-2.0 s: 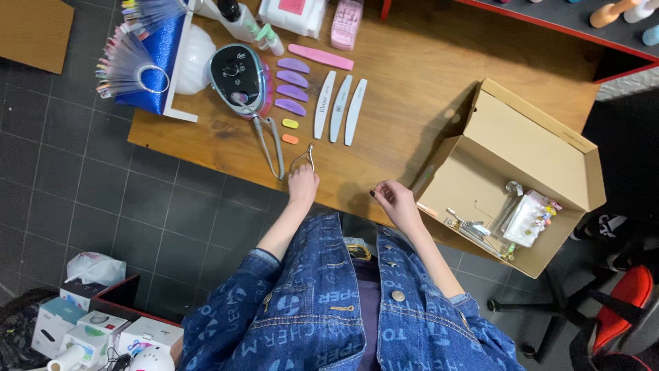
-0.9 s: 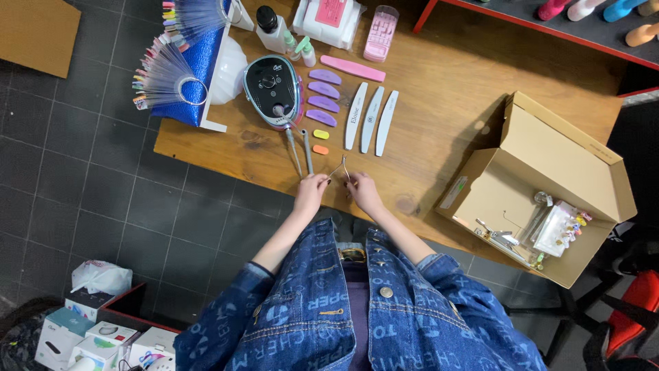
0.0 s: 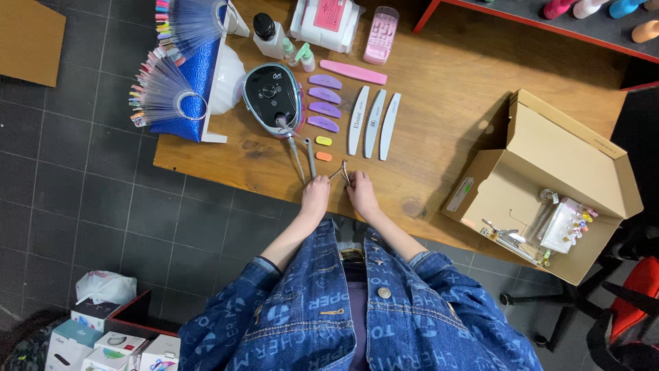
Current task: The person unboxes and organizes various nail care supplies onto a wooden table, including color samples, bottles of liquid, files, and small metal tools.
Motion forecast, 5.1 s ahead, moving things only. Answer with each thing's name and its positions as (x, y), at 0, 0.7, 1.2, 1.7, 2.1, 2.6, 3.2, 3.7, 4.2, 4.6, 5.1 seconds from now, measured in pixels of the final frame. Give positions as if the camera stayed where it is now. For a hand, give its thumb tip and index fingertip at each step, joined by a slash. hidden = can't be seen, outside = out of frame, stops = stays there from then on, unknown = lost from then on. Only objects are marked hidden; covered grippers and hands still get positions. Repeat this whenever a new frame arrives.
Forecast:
metal cuticle nipper: (342, 171) (270, 164) stops
gray nail tip cutter: (514, 243) (514, 243) (514, 243) (468, 241) (511, 243) (494, 225) (465, 220) (445, 225) (381, 225) (326, 218) (253, 194)
large metal nail clipper: hidden hidden hidden hidden hidden (462, 234) (435, 224) (449, 220) (393, 200) (342, 187) (314, 173)
left hand: (329, 186)/(326, 186) (360, 198)/(363, 196) (384, 210)/(388, 209) (391, 210)/(396, 208) (413, 215)/(420, 211) (426, 194)/(425, 195) (406, 189)/(406, 193) (399, 194)/(396, 194) (370, 207)/(372, 195) (343, 208)/(340, 201) (292, 190)/(293, 182)
right hand: (349, 188)/(352, 179) (397, 201)/(402, 196) (462, 243)/(466, 232) (434, 243)/(434, 241) (459, 237)/(453, 239) (425, 220)/(425, 206) (432, 233)/(433, 223) (443, 225)/(442, 215) (390, 206)/(391, 191) (342, 197)/(343, 182) (309, 180)/(316, 169)

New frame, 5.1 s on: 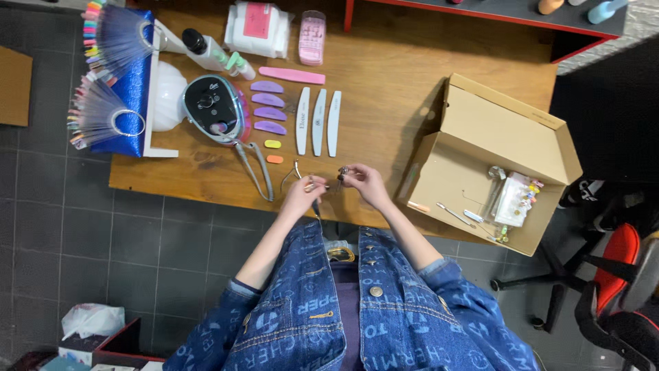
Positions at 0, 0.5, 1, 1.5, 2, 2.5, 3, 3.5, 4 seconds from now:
gray nail tip cutter: (312, 192) (279, 200) (277, 198) (279, 196) (298, 188) (333, 181) (334, 183) (332, 183) (322, 186)
large metal nail clipper: (344, 173) (316, 173) (313, 167) (316, 168) (306, 173) stops
left hand: (325, 192)/(324, 185) (286, 199)/(286, 195) (284, 196)/(285, 191) (285, 194)/(286, 189) (302, 178)/(305, 172) (332, 192)/(332, 172) (325, 197)/(325, 182) (324, 196)/(325, 183) (323, 198)/(326, 190)
right hand: (339, 181)/(343, 169) (313, 174)/(317, 165) (310, 174)/(318, 159) (314, 175)/(325, 163) (305, 181)/(309, 176) (334, 201)/(339, 185) (335, 200)/(342, 187) (334, 200)/(341, 190) (383, 203)/(387, 197)

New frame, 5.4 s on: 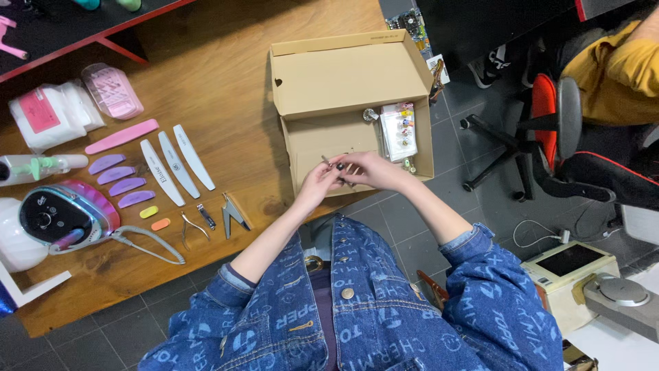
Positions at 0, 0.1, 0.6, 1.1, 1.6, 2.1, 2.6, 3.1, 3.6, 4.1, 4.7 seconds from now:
small silver nail clipper: hidden hidden (367, 165) (333, 164) (230, 225) (192, 239) (208, 212) (220, 201) (216, 209) stops
metal cuticle pusher: (337, 171) (335, 170) (284, 181) (262, 210) (220, 235) (185, 256) (171, 249) (172, 264) (169, 264) (169, 261) (224, 221)
left hand: (341, 167)/(341, 155) (335, 161)/(340, 153) (282, 170)/(294, 170) (265, 193)/(267, 189) (231, 226)/(224, 219) (193, 243)/(196, 236) (180, 238)/(182, 232) (167, 250)/(178, 247) (161, 249)/(175, 245) (159, 248)/(175, 244) (213, 220)/(216, 210)
right hand: (344, 176)/(339, 170) (345, 174)/(342, 169) (378, 172)/(370, 158) (335, 172)/(331, 163) (234, 234)/(228, 224) (188, 244)/(178, 239) (202, 217)/(199, 212) (211, 199)/(210, 197) (209, 208)/(203, 203) (212, 221)/(200, 206) (225, 231)/(224, 220)

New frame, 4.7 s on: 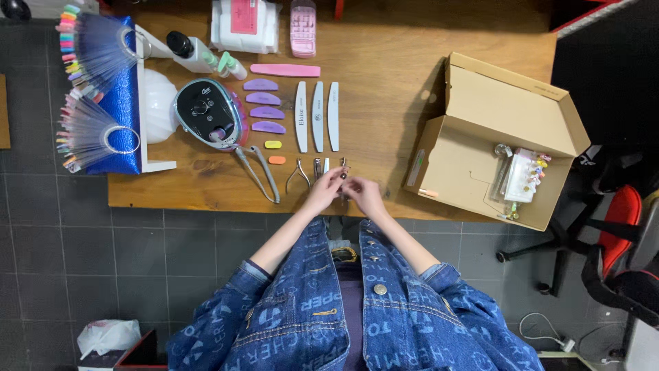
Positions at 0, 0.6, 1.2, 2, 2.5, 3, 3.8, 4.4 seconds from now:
metal cuticle pusher: (343, 182) (356, 178) stops
strip of colorful decorated nail tips: (535, 173) (535, 173) (535, 173) (535, 173) (535, 173) (535, 169) (511, 175) (523, 170)
stack of white plastic packets: (520, 176) (520, 176) (520, 176) (520, 176) (521, 170) (513, 172) (499, 176) (504, 175)
left hand: (341, 177)/(344, 170) (327, 192)/(336, 185) (323, 192)/(331, 187) (386, 184)/(396, 181) (476, 182)/(486, 176) (515, 183)/(506, 168) (504, 183)/(494, 170) (498, 176)/(500, 166)
right hand: (339, 192)/(342, 182) (355, 185)/(360, 179) (354, 184)/(361, 178) (505, 195)/(526, 191) (519, 192)/(560, 183) (514, 189)/(559, 180) (509, 196)/(539, 181) (519, 188)/(529, 183)

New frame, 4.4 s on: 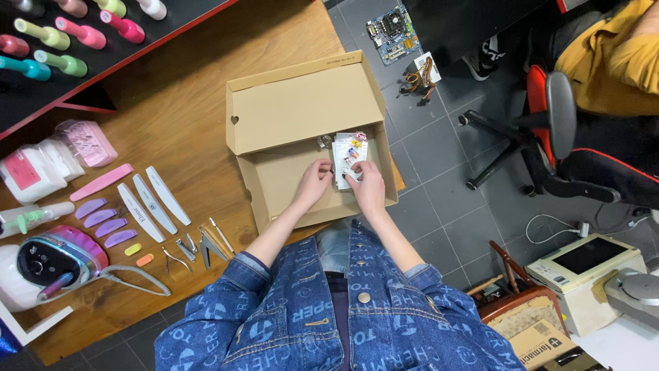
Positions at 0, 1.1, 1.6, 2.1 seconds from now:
strip of colorful decorated nail tips: (354, 154) (323, 169) (252, 216) (185, 281)
left hand: (330, 174)/(330, 162) (317, 196)/(312, 177) (211, 230)/(231, 213) (146, 294)/(160, 280)
right hand: (348, 179)/(353, 170) (323, 174)/(320, 165) (255, 226)/(245, 214) (201, 260)/(197, 255)

